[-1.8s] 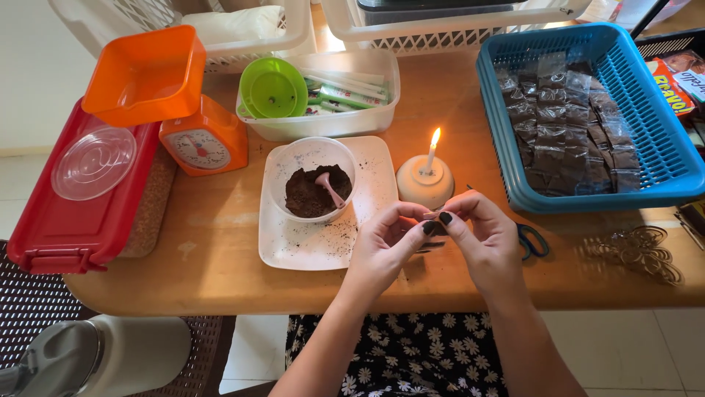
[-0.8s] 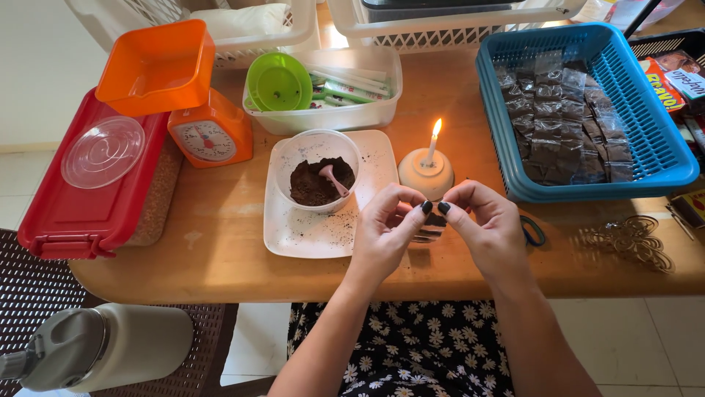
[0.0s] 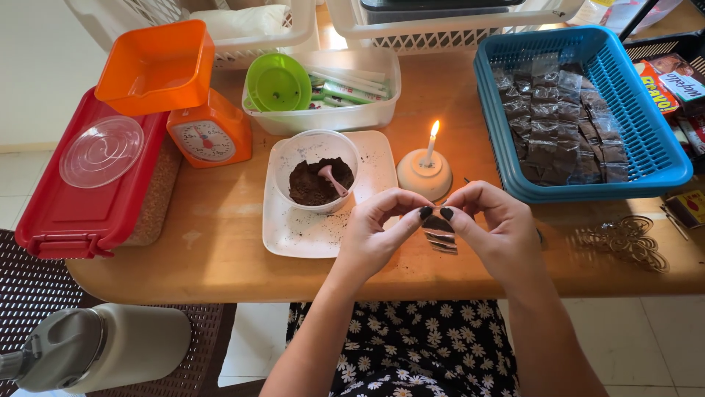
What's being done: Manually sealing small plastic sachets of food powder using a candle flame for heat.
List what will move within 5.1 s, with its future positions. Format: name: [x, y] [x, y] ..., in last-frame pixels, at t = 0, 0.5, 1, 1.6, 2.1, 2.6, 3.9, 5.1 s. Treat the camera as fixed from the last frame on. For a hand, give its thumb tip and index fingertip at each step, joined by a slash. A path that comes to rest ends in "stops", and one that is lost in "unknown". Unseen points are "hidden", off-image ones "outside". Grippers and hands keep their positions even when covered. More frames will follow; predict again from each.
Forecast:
clear plastic sachet strip with brown powder: [439, 232] [431, 231] [429, 231] [427, 235] [423, 221] [425, 210] [426, 180] [431, 180]
left hand: [425, 213]/[431, 203] [424, 215]/[428, 208] [420, 220]/[423, 216] [420, 221]/[425, 217] [417, 201]/[421, 195] [418, 185]/[421, 178] [415, 167]/[417, 165] [423, 154]/[422, 151]
right hand: [445, 215]/[442, 210] [440, 220]/[439, 209] [446, 219]/[441, 218] [456, 217]/[448, 221] [433, 211]/[427, 200] [438, 202]/[432, 197] [428, 166]/[426, 168] [444, 154]/[440, 155]

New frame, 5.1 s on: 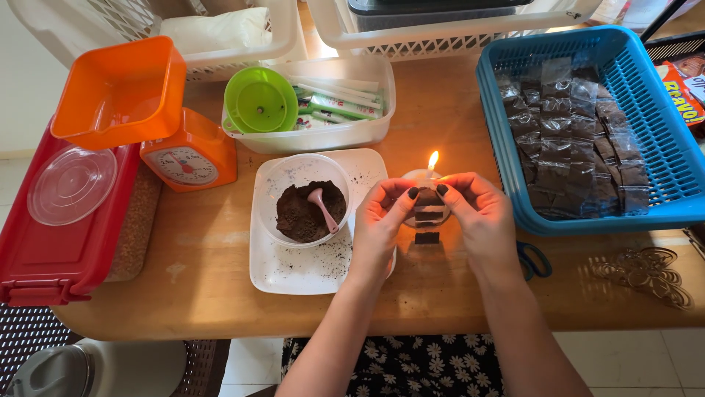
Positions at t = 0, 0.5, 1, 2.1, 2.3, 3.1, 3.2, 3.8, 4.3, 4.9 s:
clear plastic sachet strip with brown powder: [427, 215] [425, 213] [421, 207] [437, 200] [442, 202] [442, 244] [439, 259] [383, 319] [342, 338] [290, 311]
left hand: [418, 188]/[417, 183] [410, 188]/[408, 187] [403, 184]/[402, 187] [424, 176]/[422, 178] [430, 176]/[428, 176] [422, 250]/[420, 217] [419, 266]/[425, 250] [335, 273]/[335, 244] [321, 296]/[279, 240] [261, 270]/[276, 257]
right hand: [441, 185]/[437, 186] [437, 184]/[434, 183] [429, 179]/[425, 184] [451, 176]/[449, 182] [458, 177]/[455, 182] [465, 224]/[456, 220] [454, 237]/[445, 231] [389, 290]/[377, 283] [343, 279]/[337, 276] [339, 241]/[322, 227]

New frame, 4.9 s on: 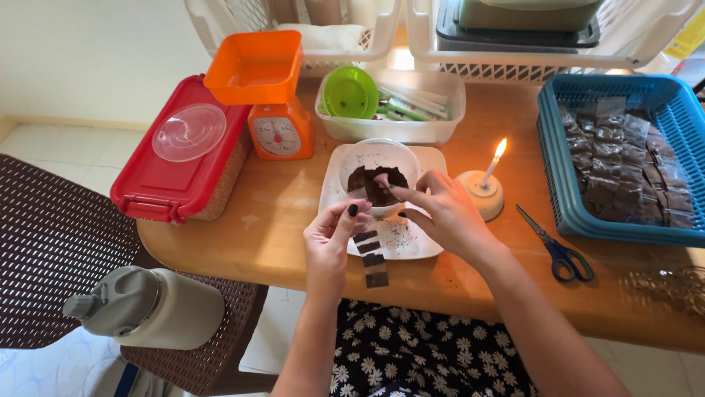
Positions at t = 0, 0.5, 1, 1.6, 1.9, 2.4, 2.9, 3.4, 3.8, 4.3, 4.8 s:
small pink plastic spoon: [383, 182] [382, 176] [381, 164] [393, 192] [400, 190] [412, 183] [417, 179] [420, 181] [416, 184] [419, 173] [405, 144]
left hand: [354, 205]/[364, 200] [360, 203]/[369, 199] [368, 206]/[376, 201] [365, 203]/[375, 200] [365, 203]/[373, 199] [369, 203]/[378, 200] [367, 203]/[377, 199] [365, 204]/[375, 200] [369, 200]/[378, 194] [369, 197]/[377, 191] [373, 196]/[379, 188]
right hand: [408, 207]/[396, 192] [386, 176]/[388, 173] [382, 154]/[384, 150] [404, 183]/[396, 187] [430, 176]/[418, 177] [451, 178]/[437, 177] [440, 186]/[437, 176] [449, 189]/[444, 178] [453, 190]/[444, 181] [460, 167]/[447, 161] [448, 114]/[431, 115]

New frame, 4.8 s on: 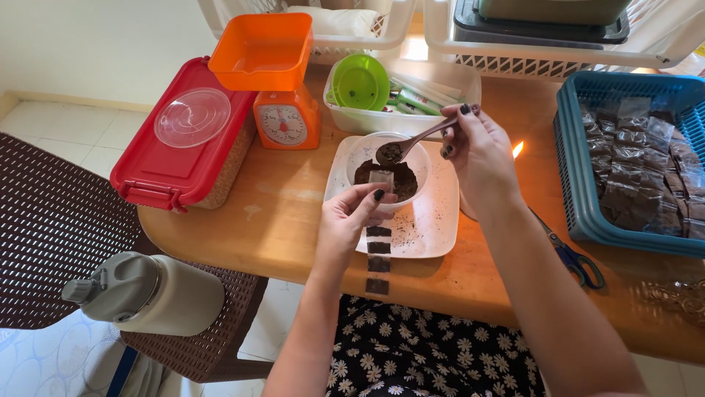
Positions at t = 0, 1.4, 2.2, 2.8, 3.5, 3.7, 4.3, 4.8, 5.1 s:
clear plastic sachet strip with brown powder: [379, 238] [381, 228] [391, 226] [407, 240] [485, 278] [499, 277] [507, 283] [502, 272] [502, 278]
small pink plastic spoon: [415, 140] [412, 127] [410, 132] [394, 191] stops
left hand: [381, 193]/[387, 185] [388, 176]/[391, 170] [388, 185]/[398, 180] [417, 209]/[424, 199] [499, 243]/[509, 231] [501, 244]/[512, 235] [500, 250]/[508, 235] [489, 241]/[485, 211] [489, 251]/[489, 230]
right hand: [463, 110]/[445, 111] [431, 79]/[419, 97] [426, 112]/[399, 113] [443, 200]/[415, 175] [512, 247]/[504, 247] [529, 258]/[518, 262] [537, 248]/[522, 251] [534, 251]/[543, 253] [532, 251]/[528, 241]

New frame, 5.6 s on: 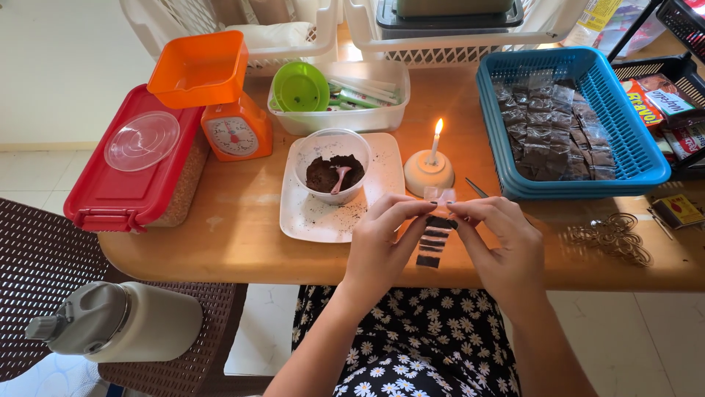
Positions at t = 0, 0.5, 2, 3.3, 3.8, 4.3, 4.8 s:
clear plastic sachet strip with brown powder: [434, 234] [432, 244] [434, 247] [434, 245] [443, 250] [444, 251] [448, 243]
left hand: [425, 214]/[433, 206] [424, 226]/[431, 218] [429, 225]/[434, 219] [422, 221]/[425, 212] [436, 218]/[435, 216] [426, 221]/[428, 222] [423, 217]/[427, 198]
right hand: [456, 214]/[449, 206] [455, 226]/[452, 223] [450, 223]/[442, 223] [454, 219]/[450, 219] [455, 219]/[450, 224] [460, 224]/[456, 231] [471, 217]/[469, 220]

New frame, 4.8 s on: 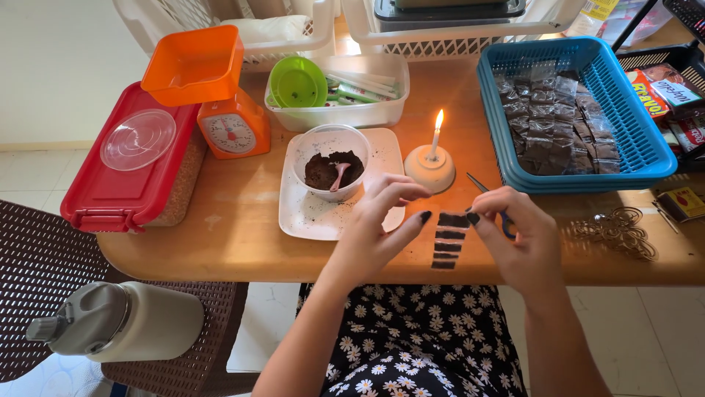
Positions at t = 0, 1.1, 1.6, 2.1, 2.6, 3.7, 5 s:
clear plastic sachet strip with brown powder: [449, 240] [438, 199] [435, 183] [430, 176] [431, 174] [451, 168] [440, 233]
left hand: [424, 215]/[428, 195] [432, 180]/[435, 176] [427, 162]/[430, 163] [416, 156]/[420, 158] [418, 152]/[423, 155] [446, 145]/[448, 149] [445, 226]/[448, 204]
right hand: [473, 214]/[471, 217] [469, 167]/[458, 164] [445, 157]/[439, 165] [439, 150]/[436, 161] [441, 148]/[439, 158] [467, 149]/[462, 159] [459, 191]/[460, 172]

